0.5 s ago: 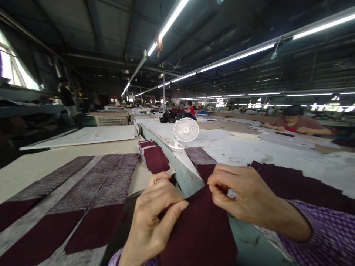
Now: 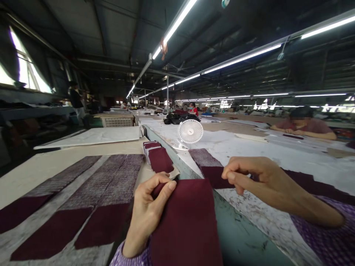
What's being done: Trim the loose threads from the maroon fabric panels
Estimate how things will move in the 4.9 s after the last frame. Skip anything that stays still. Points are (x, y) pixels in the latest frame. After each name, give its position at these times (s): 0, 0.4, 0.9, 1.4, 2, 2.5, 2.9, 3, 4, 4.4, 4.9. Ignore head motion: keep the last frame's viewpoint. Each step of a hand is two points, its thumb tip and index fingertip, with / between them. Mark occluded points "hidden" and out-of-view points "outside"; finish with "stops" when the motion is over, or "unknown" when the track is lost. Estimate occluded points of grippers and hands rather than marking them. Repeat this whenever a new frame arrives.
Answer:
maroon fabric panel: (186, 224) (197, 223) (208, 216) (295, 193) (291, 184) stops
maroon fabric panel: (215, 177) (215, 177) (215, 177) (215, 177) (210, 174) (213, 176) (214, 174) (213, 177) (218, 182) (221, 184) (233, 211)
left hand: (172, 183)/(172, 191) (179, 186)/(180, 194) (205, 193)/(204, 198) (212, 190)/(211, 184) (210, 179)/(213, 181) (206, 180)/(212, 177) (212, 177)/(213, 180) (211, 174)/(211, 178) (212, 175)/(215, 174) (225, 168)/(231, 177) (232, 188)/(225, 179)
right hand: (227, 172)/(226, 181) (225, 173)/(218, 174) (213, 200)/(210, 202) (297, 170)/(299, 175) (217, 185)/(213, 178) (219, 171)/(220, 176) (223, 165)/(222, 167) (218, 171)/(216, 169) unknown

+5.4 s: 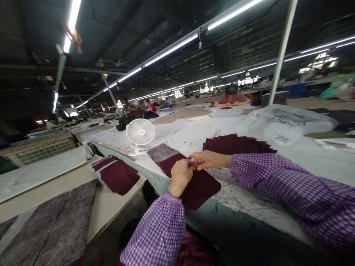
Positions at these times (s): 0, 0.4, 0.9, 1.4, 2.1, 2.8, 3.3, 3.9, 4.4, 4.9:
maroon fabric panel: (199, 187) (200, 187) (201, 187) (200, 187) (194, 187) (190, 189) (190, 188) (188, 190) (191, 184) (224, 153)
left hand: (193, 167)/(194, 165) (194, 166)/(197, 166) (196, 167)/(198, 170) (194, 167)/(198, 169) (182, 172)/(188, 172) (174, 176)/(178, 178) (170, 180)/(173, 178) (170, 181)/(169, 182) (170, 179)/(169, 172) (167, 173)/(171, 175)
right hand: (198, 169)/(188, 161) (203, 166)/(201, 167) (204, 166)/(202, 167) (199, 165)/(196, 168) (202, 168)/(193, 172) (197, 168)/(179, 175) (195, 166)/(179, 175) (193, 167)/(177, 175) (185, 175)/(184, 172) (215, 133)/(218, 136)

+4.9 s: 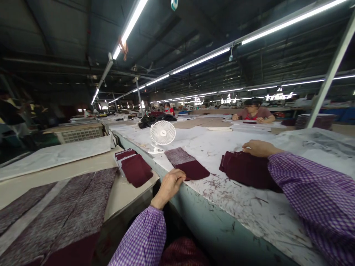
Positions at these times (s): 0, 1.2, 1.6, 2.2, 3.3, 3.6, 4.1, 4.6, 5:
maroon fabric panel: (194, 171) (193, 168) (229, 136) (206, 197) (212, 200) (213, 200) (214, 200) (211, 198) (210, 198)
left hand: (185, 177)/(187, 180) (186, 170)/(187, 168) (189, 169)/(190, 169) (201, 190)/(198, 183) (208, 176)/(211, 180) (209, 177)/(211, 181) (209, 176)/(211, 179) (192, 182)/(198, 183) (191, 182)/(196, 183)
right hand: (239, 148)/(242, 151) (200, 158)/(201, 160) (231, 131)/(233, 134) (211, 180)/(201, 167) (220, 179)/(216, 180) (220, 175)/(213, 174) (218, 176)/(214, 178) (219, 180)/(208, 181) (215, 181)/(198, 180)

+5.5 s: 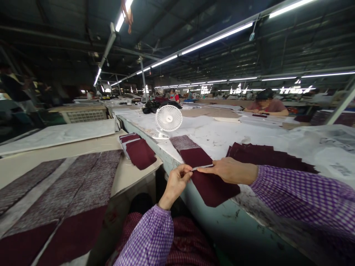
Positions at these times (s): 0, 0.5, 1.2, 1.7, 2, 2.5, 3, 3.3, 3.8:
maroon fabric panel: (215, 187) (219, 182) (219, 186) (217, 187) (220, 187) (237, 171) (257, 161) (261, 162) (287, 155)
left hand: (193, 172)/(192, 170) (195, 172)/(197, 171) (196, 170)/(196, 170) (194, 172)/(195, 174) (185, 166)/(186, 167) (196, 165)/(196, 163) (192, 159)/(195, 162) (191, 157)/(193, 160) (191, 154)/(193, 157)

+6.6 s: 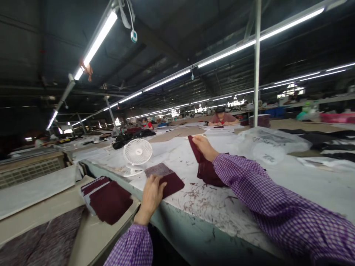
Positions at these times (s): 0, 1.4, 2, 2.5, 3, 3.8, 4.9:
maroon fabric panel: (196, 150) (192, 207) (194, 204) (196, 203) (197, 202) (189, 205) (185, 207)
left hand: (165, 180)/(165, 180) (185, 185)/(186, 185) (183, 186)/(188, 185) (185, 187)/(191, 188) (186, 187)/(192, 186) (175, 193)/(180, 193) (176, 192)/(179, 195)
right hand: (186, 143)/(185, 147) (191, 195)/(181, 175) (194, 184)/(192, 183) (195, 183)/(193, 182) (195, 184)/(186, 179) (195, 185)/(186, 189) (185, 187)/(176, 187)

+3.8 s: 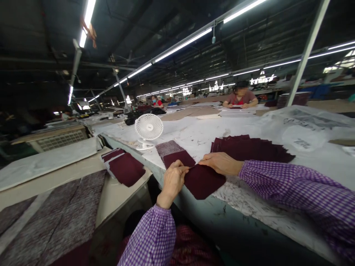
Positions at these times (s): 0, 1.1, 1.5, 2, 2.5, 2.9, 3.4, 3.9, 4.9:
maroon fabric panel: (203, 182) (200, 183) (200, 186) (199, 186) (196, 188) (194, 189) (220, 168) (238, 146) (238, 146)
left hand: (187, 169)/(191, 169) (187, 168)/(190, 172) (180, 167)/(182, 170) (179, 173)/(184, 174) (172, 171)/(177, 173) (169, 173)/(174, 173) (169, 170)/(173, 170) (173, 164)/(177, 164) (178, 166)/(178, 170)
right hand: (208, 164)/(198, 166) (198, 164)/(188, 163) (198, 169)/(187, 169) (200, 171)/(188, 172) (196, 171)/(182, 174) (192, 173)/(177, 176) (207, 158)/(207, 159) (186, 162)/(182, 158) (183, 158)/(182, 162)

